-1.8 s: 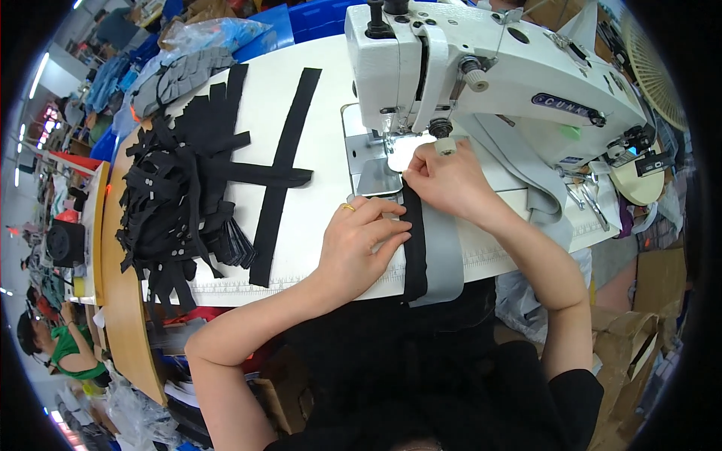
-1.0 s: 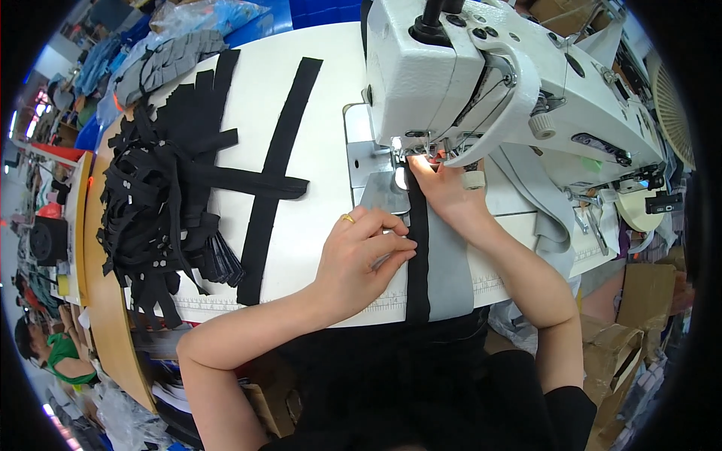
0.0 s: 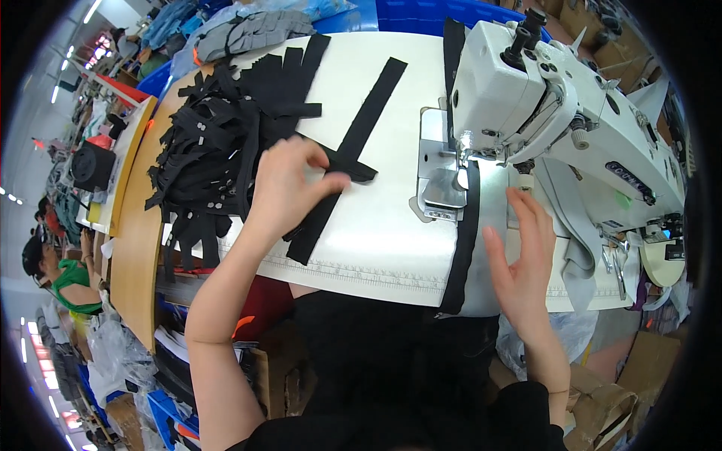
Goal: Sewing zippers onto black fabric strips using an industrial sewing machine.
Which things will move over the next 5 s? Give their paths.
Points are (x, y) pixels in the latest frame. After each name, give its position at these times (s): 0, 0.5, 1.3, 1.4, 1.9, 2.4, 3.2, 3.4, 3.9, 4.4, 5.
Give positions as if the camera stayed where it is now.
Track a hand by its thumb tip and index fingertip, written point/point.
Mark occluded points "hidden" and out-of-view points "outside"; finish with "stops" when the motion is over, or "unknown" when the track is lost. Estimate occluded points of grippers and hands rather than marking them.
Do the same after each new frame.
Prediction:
black fabric strip: (342, 161) (403, 208) (423, 304) (435, 311) (453, 321) (456, 326) (453, 296) (454, 295) (460, 291) (460, 284) (461, 281)
left hand: (332, 176)/(316, 161) (398, 231)/(382, 217) (417, 204)/(460, 236) (430, 209)/(451, 227) (443, 230)/(446, 225) (455, 229)/(456, 229) (452, 178)/(455, 175) (450, 177)/(451, 175) (435, 204)/(443, 190) (435, 218)/(448, 196) (437, 221)/(451, 184)
right hand: (490, 232)/(512, 197) (388, 267)/(408, 255) (418, 289)/(445, 281) (427, 284)/(448, 275) (451, 251)/(470, 237) (457, 243)/(462, 247) (450, 212)/(457, 212) (451, 212)/(459, 207) (453, 213)/(465, 214) (460, 215)/(474, 212) (463, 201)/(477, 211)

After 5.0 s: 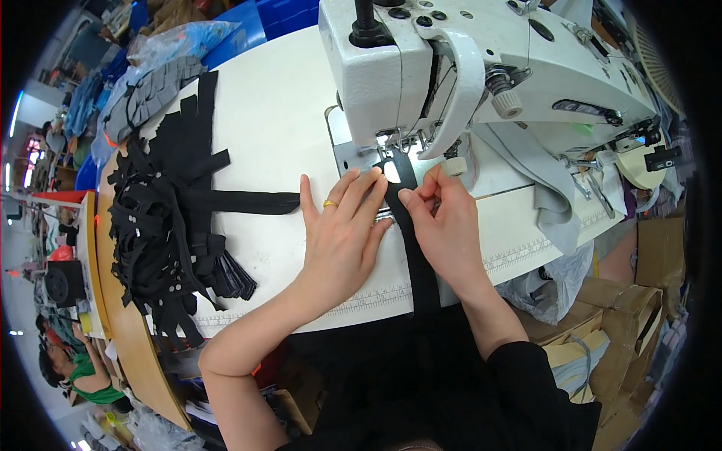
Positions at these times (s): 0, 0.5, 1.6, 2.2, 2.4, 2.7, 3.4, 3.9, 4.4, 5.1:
black fabric strip: (423, 284) (419, 277) (411, 279) (414, 278) (415, 280) (415, 281) (405, 259) (404, 284) (392, 272) (388, 282)
black zipper with silver pulls: (434, 288) (434, 288) (434, 288) (434, 288) (434, 288) (434, 288) (424, 260) (450, 287) (427, 290) (418, 292)
left hand: (383, 223)/(384, 180) (371, 181)/(370, 168) (385, 217)/(368, 177) (399, 227)/(376, 178) (400, 225)/(374, 176) (399, 224)/(376, 174) (404, 263)/(381, 259) (388, 318)/(396, 285) (415, 316)/(416, 305) (406, 328)/(411, 324)
right hand: (403, 193)/(421, 198) (427, 218)/(403, 201) (422, 218)/(400, 194) (423, 219)/(401, 192) (423, 217)/(401, 191) (423, 216)/(404, 193) (447, 306)/(450, 302) (457, 325)/(446, 331) (423, 332)/(435, 339) (414, 356)/(428, 360)

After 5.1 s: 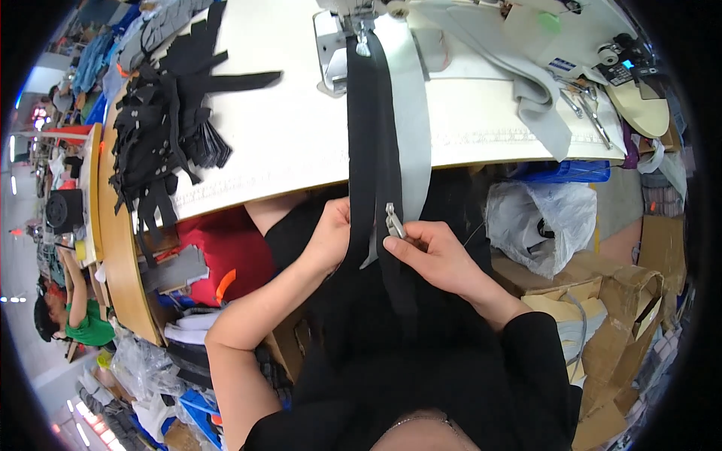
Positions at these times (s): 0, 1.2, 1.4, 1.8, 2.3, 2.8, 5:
black fabric strip: (362, 163) (371, 179) (372, 180) (369, 180) (367, 172) (342, 152) (367, 120)
black zipper with silver pulls: (388, 163) (397, 175) (398, 175) (397, 177) (396, 173) (383, 160) (387, 128)
light gray fabric strip: (414, 158) (415, 191) (415, 191) (413, 192) (415, 178) (415, 152) (410, 92)
left hand: (380, 218)/(386, 215) (402, 253)/(402, 248) (404, 252)/(405, 247) (393, 209)/(397, 217) (381, 202)/(384, 204) (345, 140)/(328, 114) (345, 90)/(361, 68)
right hand: (385, 244)/(402, 257) (404, 307)/(393, 296) (405, 305)/(394, 295) (409, 313)/(397, 306) (409, 311)/(397, 305) (405, 314)/(393, 304) (399, 267)/(385, 259)

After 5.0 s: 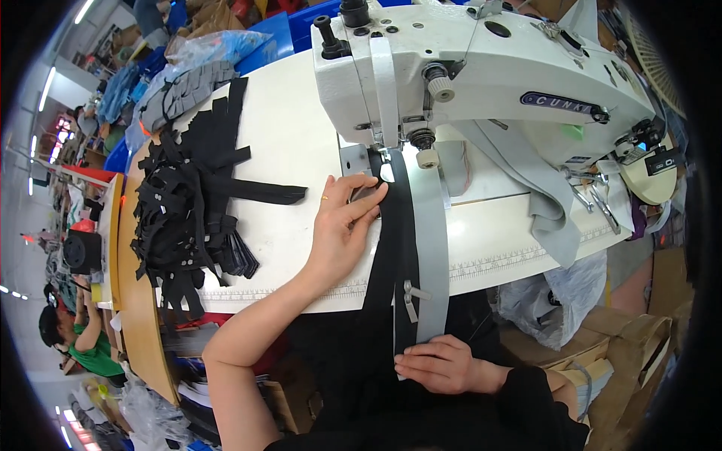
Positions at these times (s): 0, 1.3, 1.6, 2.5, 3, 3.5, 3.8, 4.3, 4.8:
black fabric strip: (389, 242) (390, 202) (390, 194) (383, 169) stops
black zipper with silver pulls: (407, 242) (405, 196) (405, 188) (399, 168) stops
light gray fabric strip: (432, 242) (430, 199) (430, 191) (425, 179) (428, 186) (426, 187) (425, 188) (424, 185) (412, 174)
right hand: (411, 372)/(399, 367) (417, 313)/(405, 305) (417, 306)/(405, 298) (416, 276)/(409, 264) (416, 265)/(408, 252) (417, 256)/(410, 242) (418, 252)/(409, 236) (414, 245)/(407, 225) (426, 240)/(417, 232)

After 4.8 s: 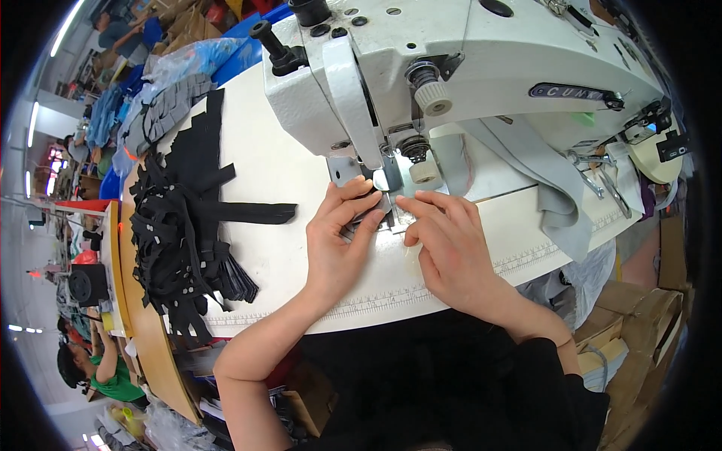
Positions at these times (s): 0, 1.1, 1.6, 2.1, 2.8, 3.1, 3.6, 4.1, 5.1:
black fabric strip: (372, 171) hidden (279, 107) (278, 175) (267, 185) (267, 185) (266, 185) (265, 189) hidden
black zipper with silver pulls: (391, 171) hidden (290, 101) (288, 164) (276, 173) (276, 172) (276, 172) (275, 178) hidden
light gray fabric strip: (408, 176) hidden (315, 101) (303, 147) (292, 155) (292, 154) (292, 154) (291, 159) (238, 87)
left hand: (380, 214)/(379, 199) (340, 161)/(357, 138) (294, 175)/(306, 147) (323, 249)/(320, 227) (311, 239)/(318, 221) (312, 239)/(312, 223) (309, 242)/(309, 229) (323, 252)/(317, 219) (263, 107)/(263, 98)
right hand: (429, 246)/(419, 240) (434, 244)/(427, 239) (435, 241)/(427, 236) (374, 272)/(342, 245) (382, 271)/(353, 242) (383, 271)/(354, 242) (380, 270)/(348, 241) (366, 265)/(335, 231) (383, 286)/(365, 258)

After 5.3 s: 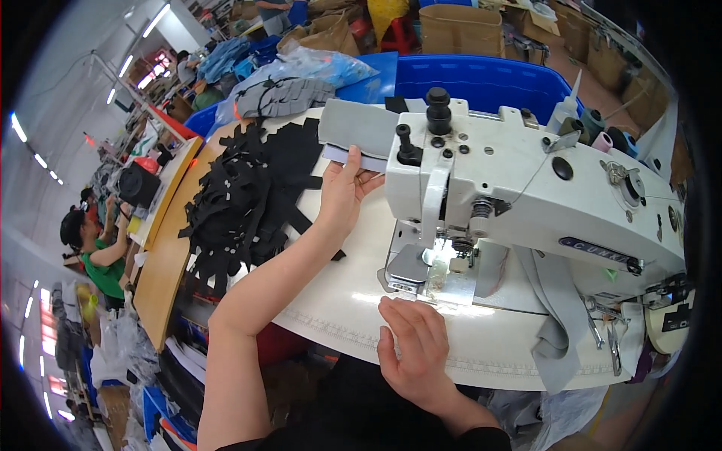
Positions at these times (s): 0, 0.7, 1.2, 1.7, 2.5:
black fabric strip: hidden (355, 254) (368, 256) (361, 251) (351, 228)
black zipper with silver pulls: hidden (370, 257) (381, 252) (377, 248) (361, 236)
light gray fabric strip: (361, 130) (389, 259) (401, 238) (397, 239) (375, 249)
left hand: (355, 146)/(365, 144) (309, 281)/(335, 290) (376, 223)/(385, 203) (384, 156)/(377, 153) (361, 97)/(362, 90)
right hand: (387, 332)/(384, 305) (387, 310)/(391, 277) (387, 293)/(383, 261) (378, 300)/(374, 269) (363, 332)/(360, 305)

